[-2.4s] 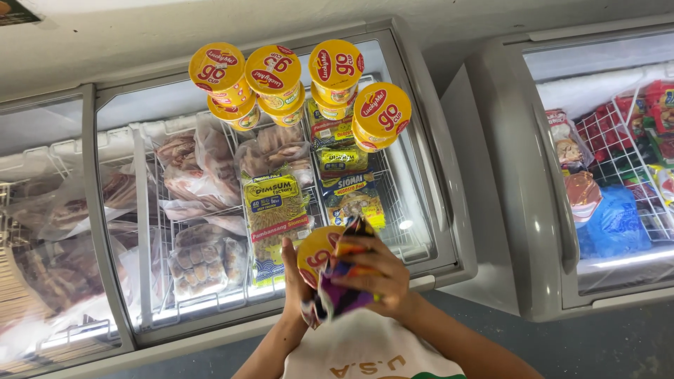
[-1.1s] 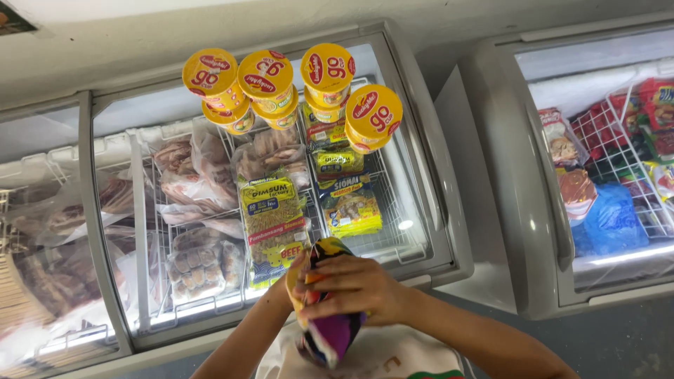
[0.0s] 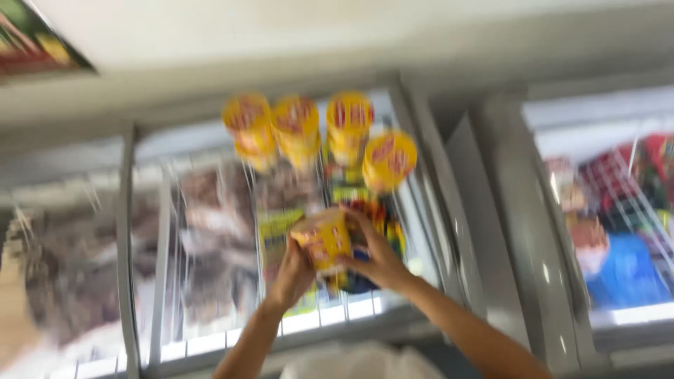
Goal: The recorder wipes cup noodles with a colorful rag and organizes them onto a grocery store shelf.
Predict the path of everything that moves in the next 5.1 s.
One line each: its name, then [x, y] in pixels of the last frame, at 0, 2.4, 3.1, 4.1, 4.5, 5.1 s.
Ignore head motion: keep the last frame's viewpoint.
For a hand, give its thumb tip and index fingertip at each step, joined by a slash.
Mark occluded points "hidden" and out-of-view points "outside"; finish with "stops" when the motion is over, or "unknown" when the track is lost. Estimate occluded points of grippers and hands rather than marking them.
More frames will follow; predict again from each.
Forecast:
colorful tie-dye rag: [371, 244] [343, 271] [395, 259] [340, 248] [312, 252] [313, 235]
yellow cup noodles: [389, 159] [389, 159] [341, 220] [315, 255] [319, 247] [324, 236]
left hand: [302, 243]/[313, 224] outside [344, 243]/[333, 182] [337, 258]/[319, 241] [298, 264]/[312, 244] [330, 244]/[310, 232]
right hand: [334, 267]/[340, 213] [314, 272]/[309, 263] [402, 260]/[396, 254] [331, 282]/[326, 239] [295, 288]/[287, 244] [280, 261]/[278, 229]

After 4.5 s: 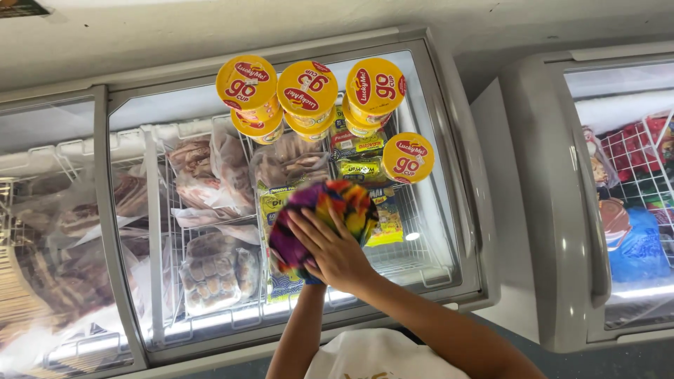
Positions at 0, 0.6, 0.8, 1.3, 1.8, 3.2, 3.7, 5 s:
colorful tie-dye rag: [321, 223] [321, 205] [331, 240] [425, 261] [367, 264] [387, 299] [359, 283] [367, 294]
yellow cup noodles: [325, 216] [331, 203] [333, 199] [327, 197] [329, 256] [374, 289] [326, 277] [352, 283]
left hand: [302, 232]/[315, 211] [334, 211]/[312, 200] [337, 206]/[300, 195] [349, 220]/[342, 180] [333, 219]/[356, 215] [389, 301]/[392, 257] [323, 239]/[352, 233] [357, 294]/[350, 253]
right hand: [304, 259]/[295, 216] [287, 233]/[284, 200] [317, 278]/[305, 259] [466, 251]/[429, 236] [359, 294]/[369, 259] [371, 276]/[372, 234] [348, 306]/[365, 260] [361, 275]/[358, 248]

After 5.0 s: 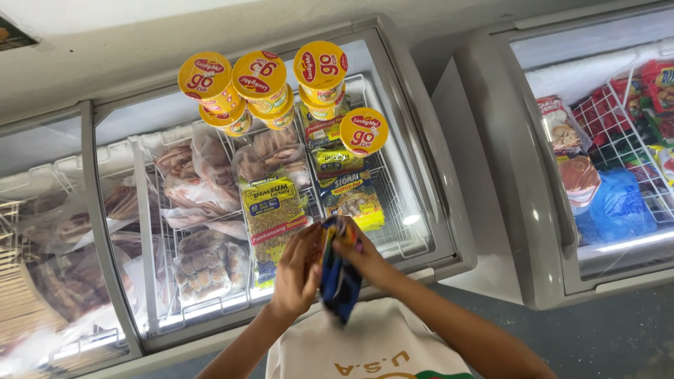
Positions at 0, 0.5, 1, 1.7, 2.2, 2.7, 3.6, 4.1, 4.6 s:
colorful tie-dye rag: [340, 270] [359, 255] [374, 206] [341, 279] [374, 219] outside outside outside [424, 229]
yellow cup noodles: [319, 256] [329, 245] [308, 244] [325, 281] [311, 227] outside hidden hidden hidden
left hand: [321, 264]/[318, 230] [309, 245]/[313, 222] [320, 271]/[303, 238] [324, 269]/[330, 253] [318, 246]/[299, 202] outside outside outside unknown
right hand: [332, 252]/[331, 229] [356, 238]/[333, 213] [375, 202]/[368, 181] [345, 287]/[321, 242] [358, 205]/[360, 181] outside unknown

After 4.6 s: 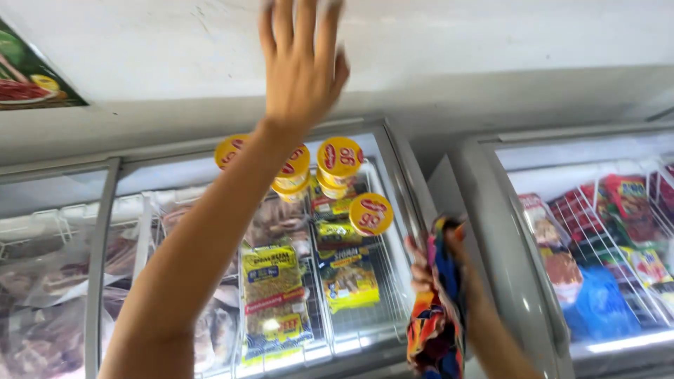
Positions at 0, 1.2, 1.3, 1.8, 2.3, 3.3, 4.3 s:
colorful tie-dye rag: [439, 305] [364, 265] [357, 256] [376, 266] [359, 276] [361, 256] [363, 246]
right hand: [457, 239]/[423, 242] [327, 269]/[331, 229] [323, 249]/[331, 212] [353, 290]/[364, 245] [337, 321]/[345, 273] [329, 274]/[340, 229] [344, 214]/[357, 218]

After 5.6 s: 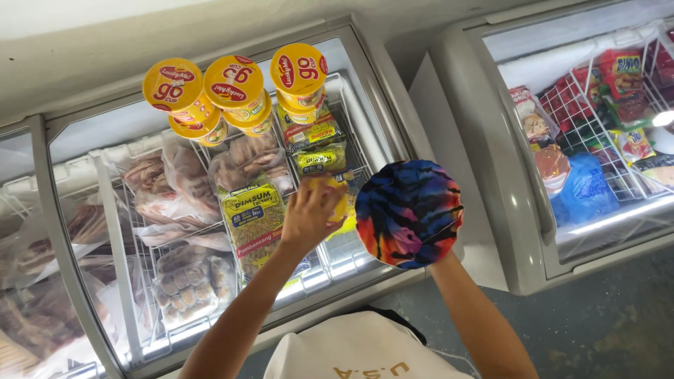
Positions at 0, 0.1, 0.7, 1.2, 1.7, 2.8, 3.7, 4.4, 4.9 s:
colorful tie-dye rag: [409, 214] [411, 211] [364, 284] [355, 266] [375, 291] [351, 275] [354, 287] [344, 271] [345, 280]
yellow cup noodles: [329, 200] [323, 197] [343, 243] [344, 245] [338, 247] [332, 238] [327, 259] [324, 238] [330, 255]
left hand: [343, 221]/[342, 184] [336, 204]/[329, 176] [328, 250]/[329, 205] [331, 239]/[329, 202] [346, 267]/[340, 223] [329, 255]/[325, 205] [321, 265]/[331, 223] [313, 249]/[318, 208] [318, 265]/[319, 224]
right hand: [405, 194]/[392, 181] [394, 203]/[388, 182] [335, 256]/[350, 211] [354, 227]/[340, 218] [354, 225]/[333, 225] [338, 259]/[344, 213] [342, 242]/[326, 243] [331, 262]/[335, 217] [328, 275]/[328, 219]

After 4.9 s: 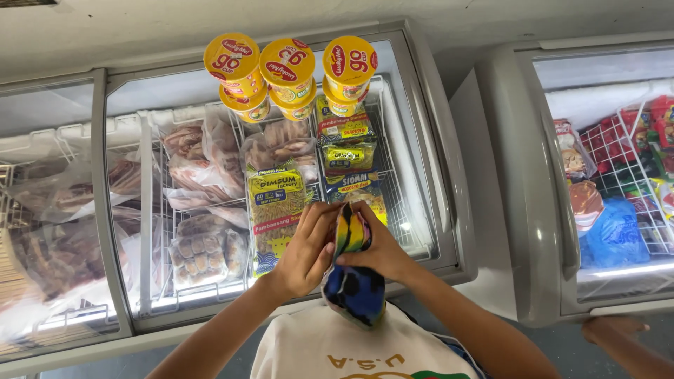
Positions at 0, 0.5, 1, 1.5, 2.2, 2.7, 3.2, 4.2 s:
colorful tie-dye rag: [354, 268] [376, 293] [349, 256] [356, 238] [363, 274] [389, 165] outside outside
yellow cup noodles: [344, 242] [346, 257] [336, 219] [328, 230] [356, 244] [332, 80] outside hidden
left hand: [333, 243]/[340, 206] [320, 273]/[345, 228] [309, 209]/[334, 198] [303, 211]/[338, 209] [348, 262]/[346, 208] [299, 96]/[317, 53] outside unknown
right hand: [339, 260]/[348, 208] [362, 236]/[352, 238] [342, 240]/[353, 203] [341, 269]/[337, 237] [374, 198]/[349, 202] [377, 143]/[380, 86] outside outside

